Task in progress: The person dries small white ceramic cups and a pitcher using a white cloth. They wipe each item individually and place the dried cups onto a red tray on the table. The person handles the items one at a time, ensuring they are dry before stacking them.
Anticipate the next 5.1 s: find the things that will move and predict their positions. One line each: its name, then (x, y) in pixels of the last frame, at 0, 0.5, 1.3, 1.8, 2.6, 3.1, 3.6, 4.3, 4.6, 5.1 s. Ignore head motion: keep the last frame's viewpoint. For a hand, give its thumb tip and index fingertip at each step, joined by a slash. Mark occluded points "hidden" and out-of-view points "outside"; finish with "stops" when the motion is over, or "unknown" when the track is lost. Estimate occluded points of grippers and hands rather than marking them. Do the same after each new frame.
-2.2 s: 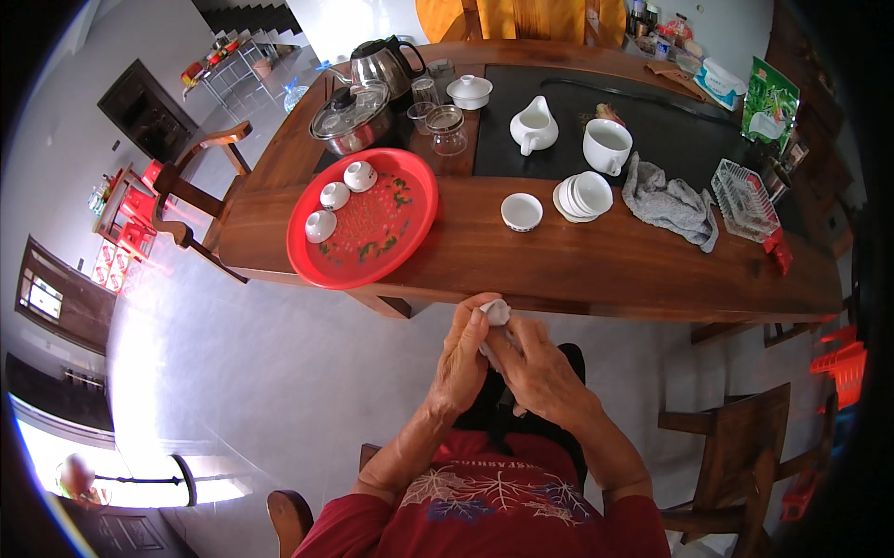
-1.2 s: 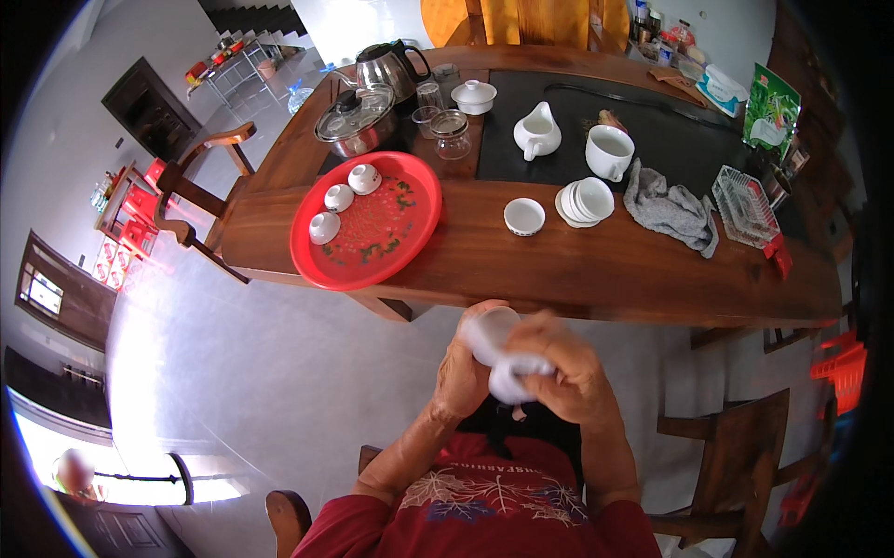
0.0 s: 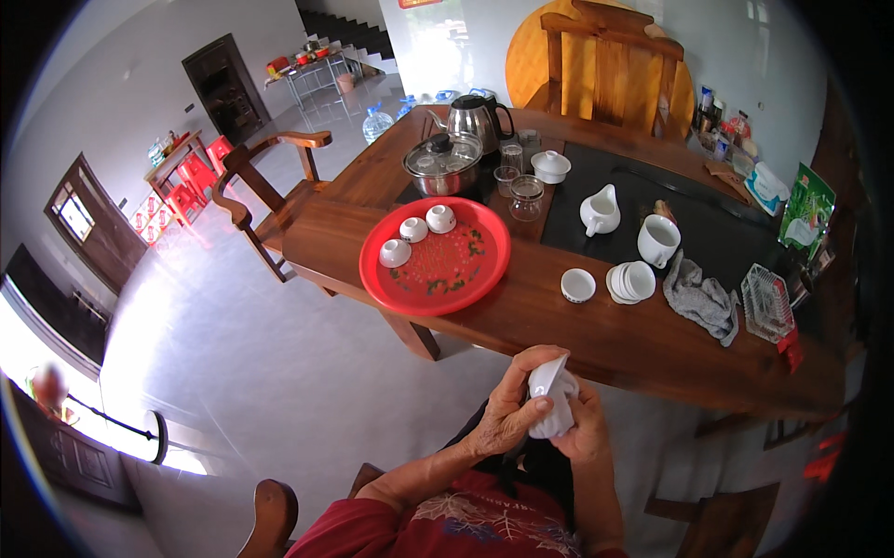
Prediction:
white cloth: (555, 409) (536, 433) (534, 433) (540, 436) (570, 344) (557, 353) (590, 369) (584, 354) (571, 349) (572, 356)
small white ceramic cup: (546, 377) (424, 282) (401, 279) stops
small white ceramic cup: (578, 286) (578, 286) (578, 286) (578, 286) (557, 348) (544, 358) (566, 366) (565, 345) (551, 349) (551, 356)
left hand: (550, 399)/(555, 351) (448, 297)/(418, 271) (418, 287)/(394, 255) (557, 308)/(558, 280) (555, 358)/(562, 340) (546, 368)/(553, 349) (556, 382)/(565, 365) (550, 360)/(560, 345) (545, 363)/(560, 342) (544, 370)/(554, 360)
right hand: (566, 395)/(550, 371) (551, 438)/(535, 409) (547, 436)/(535, 411) (549, 438)/(542, 413) (563, 368)/(571, 336) (556, 380)/(555, 349) (592, 368)/(586, 347) (575, 368)/(593, 338) (561, 375)/(569, 349) (568, 380)/(575, 355)

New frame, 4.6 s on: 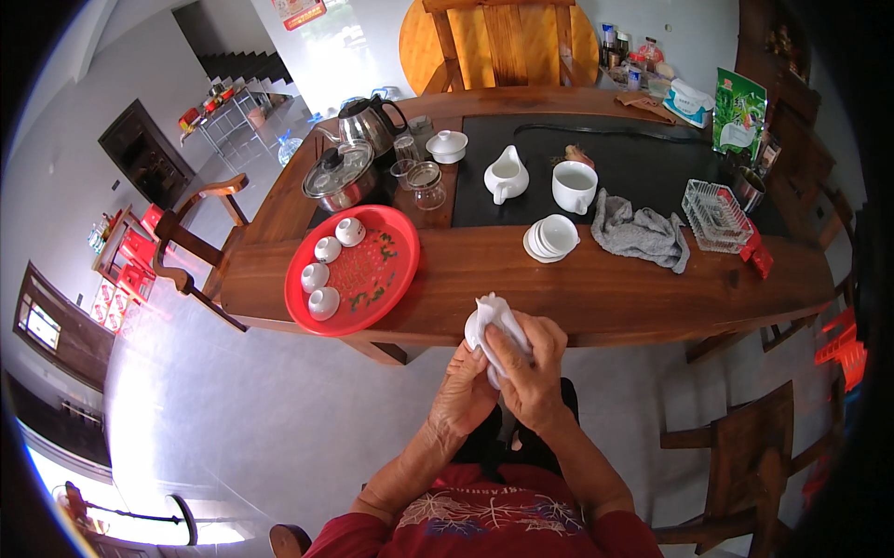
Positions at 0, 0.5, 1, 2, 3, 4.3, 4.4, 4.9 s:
white cloth: (497, 328) (500, 335) (522, 361) (489, 377) (496, 394) (506, 425) (514, 422) (513, 418)
small white ceramic cup: (479, 332) (482, 339) (496, 339) (480, 358) (487, 361) (458, 355) (427, 335) (384, 251)
left hand: (477, 348)/(492, 321) (480, 355)/(490, 341) (479, 348)/(483, 316) (463, 345)/(488, 336) (464, 352)/(483, 338) (452, 348)/(453, 328) (432, 332)/(424, 311) (398, 256)/(384, 237)
right hand: (497, 355)/(492, 330) (506, 359)/(500, 334) (508, 361)/(509, 339) (480, 377)/(474, 363) (497, 390)/(492, 373) (520, 422)/(495, 409) (525, 420)/(502, 406) (521, 415)/(504, 401)

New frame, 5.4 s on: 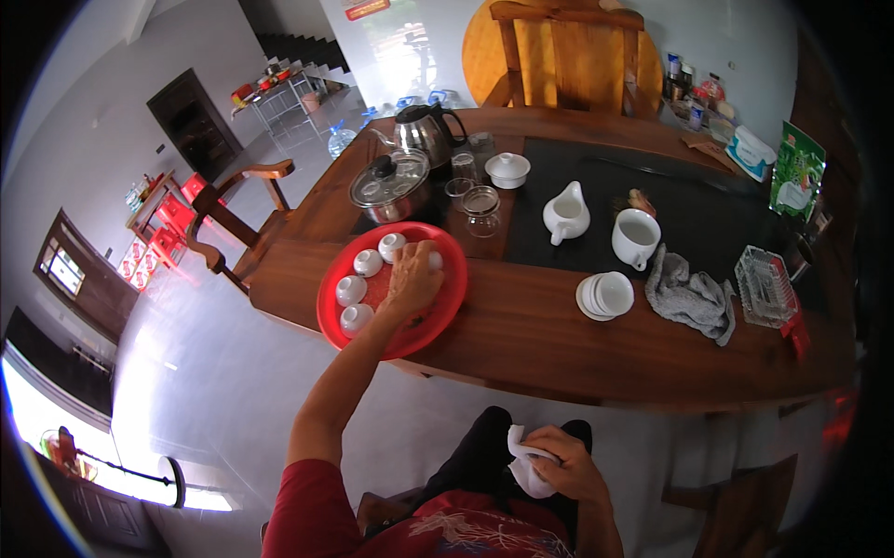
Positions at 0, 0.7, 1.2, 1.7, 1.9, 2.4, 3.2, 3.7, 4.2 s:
white cloth: (528, 465) (538, 473) (543, 475) (570, 406) (569, 393) (553, 394) (549, 422) (559, 422) (558, 436)
small white ceramic cup: (613, 293) (610, 291) (596, 263) (555, 363) (553, 382) (542, 402) (543, 389) (544, 425) (523, 392)
left hand: (434, 270)/(433, 246) (609, 321)/(606, 266) (601, 287)/(587, 241) (542, 366)/(552, 334) (537, 384)/(550, 388) (530, 389)/(553, 387) (511, 382)/(545, 383) (534, 418)/(550, 426) (498, 387)/(522, 387)
right hand: (536, 461)/(525, 447) (546, 471)/(534, 452) (549, 472)/(539, 456) (584, 411)/(589, 386) (578, 385)/(581, 368) (550, 407)/(555, 385) (545, 428)/(553, 414) (561, 414)/(569, 399) (574, 424)/(577, 406)

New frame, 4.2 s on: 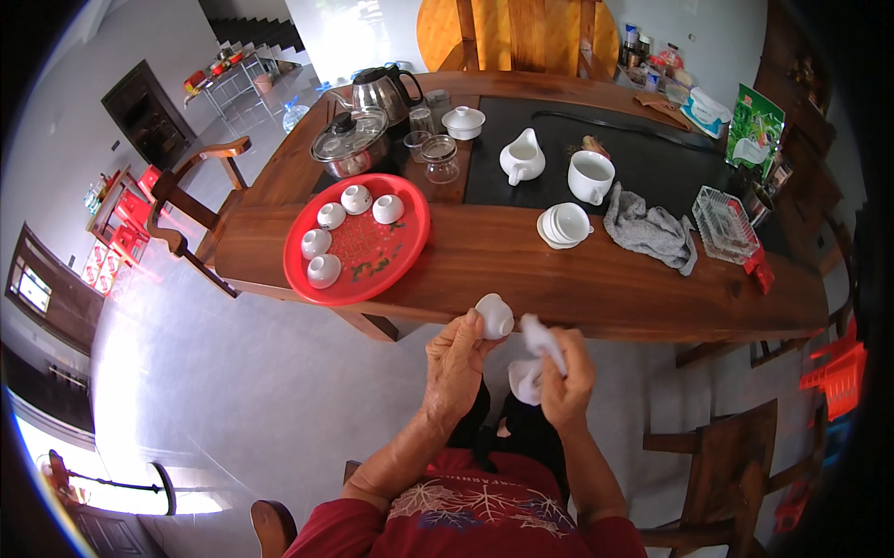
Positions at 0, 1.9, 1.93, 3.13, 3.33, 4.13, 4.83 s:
white cloth: (534, 363) (529, 365) (536, 360) (502, 360) (542, 345) (535, 347) (543, 335)
small white ceramic cup: (493, 317) (517, 358) (525, 358) (506, 323) (507, 335) (500, 324) (509, 332)
left hand: (467, 316)/(491, 316) (510, 360)/(530, 354) (512, 362)/(531, 355) (477, 332)/(504, 324) (479, 341)/(499, 329) (481, 335)/(493, 323) (490, 343)/(499, 339)
right hand: (548, 350)/(548, 331) (520, 375)/(528, 364) (526, 374)/(536, 358) (488, 368)/(497, 364) (524, 356)/(538, 336) (521, 358)/(530, 337) (530, 346)/(540, 329)

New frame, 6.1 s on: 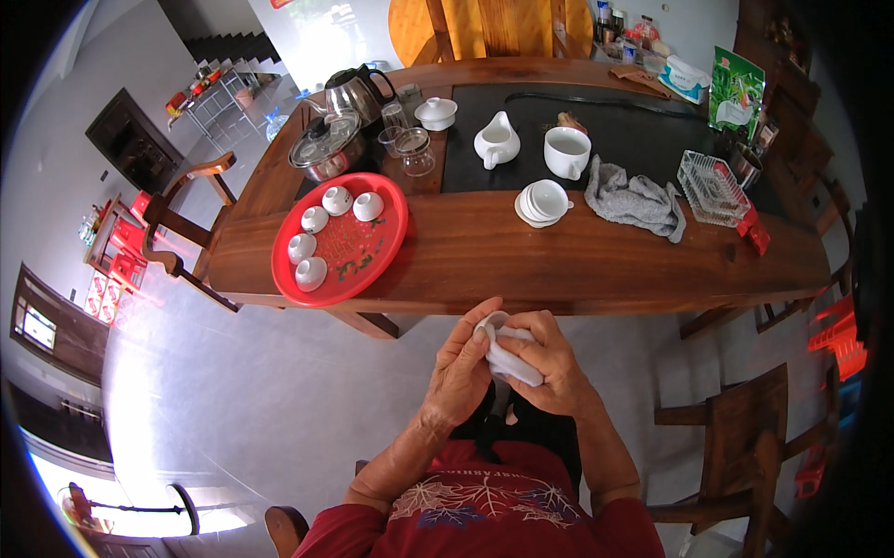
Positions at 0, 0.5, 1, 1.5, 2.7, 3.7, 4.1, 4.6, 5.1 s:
white cloth: (513, 357) (504, 349) (504, 349) (517, 337) (521, 362) (536, 362) (550, 360) (571, 325) (504, 289)
small white ceramic cup: (492, 331) (496, 341) (487, 345) (490, 348) (372, 230) (379, 232) stops
small white ceramic cup: (549, 199) (549, 199) (549, 199) (549, 199) (549, 199) (549, 199) (545, 201) (503, 203) (488, 290)
left hand: (482, 334)/(494, 302) (483, 333)/(504, 331) (469, 322)/(492, 325) (467, 323)/(493, 321) (383, 243)/(354, 222) (519, 229)/(507, 180) (547, 230)/(541, 181) (519, 222)/(497, 183) (483, 286)/(498, 275)
right hand: (504, 371)/(497, 341) (496, 367)/(492, 350) (497, 357)/(493, 331) (506, 356)/(503, 322) (518, 379)/(513, 352) (529, 379)/(529, 348) (543, 376)/(544, 348) (562, 341)/(570, 310) (499, 298)/(505, 265)

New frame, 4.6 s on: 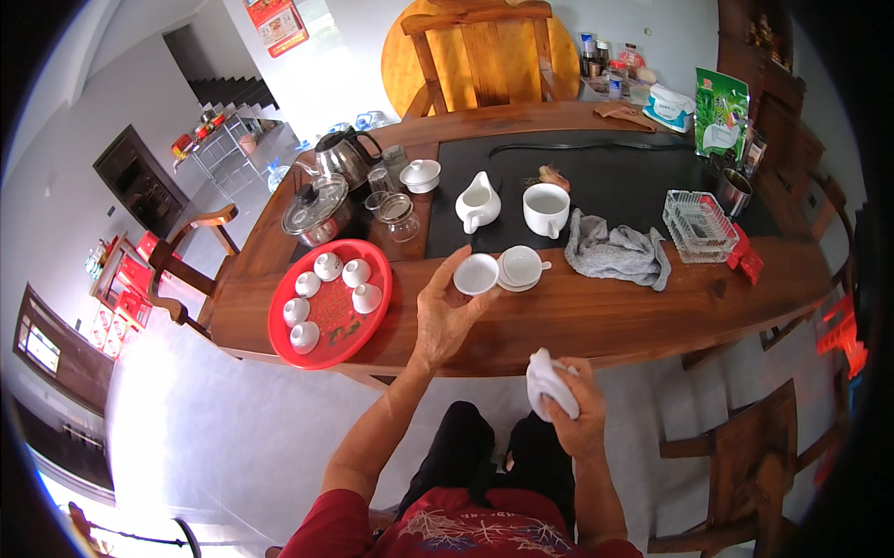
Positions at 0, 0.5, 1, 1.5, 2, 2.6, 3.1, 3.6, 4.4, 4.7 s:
white cloth: (549, 385) (479, 356) (478, 378) (498, 377) (474, 395) (504, 389) (504, 380) (501, 390) (501, 400) (480, 394)
small white ceramic cup: (476, 273) (466, 356) (472, 374) (479, 394) (481, 389) (483, 384) (480, 390) (475, 390) (472, 378) hidden
left hand: (494, 290)/(472, 251) (462, 351)/(478, 340) (469, 370)/(486, 359) (474, 389)/(489, 389) (489, 399)/(496, 383) (486, 391)/(493, 388) (466, 386)/(479, 395) (462, 383)/(478, 391) (459, 371)/(474, 381) (459, 374)/(490, 386)
right hand: (540, 400)/(547, 371) (476, 364)/(479, 334) (470, 383)/(471, 362) (488, 387)/(488, 360) (475, 398)/(468, 377) (499, 395)/(505, 361) (493, 396)/(496, 366) (489, 400)/(497, 369) (488, 408)/(493, 384) (471, 399)/(474, 382)

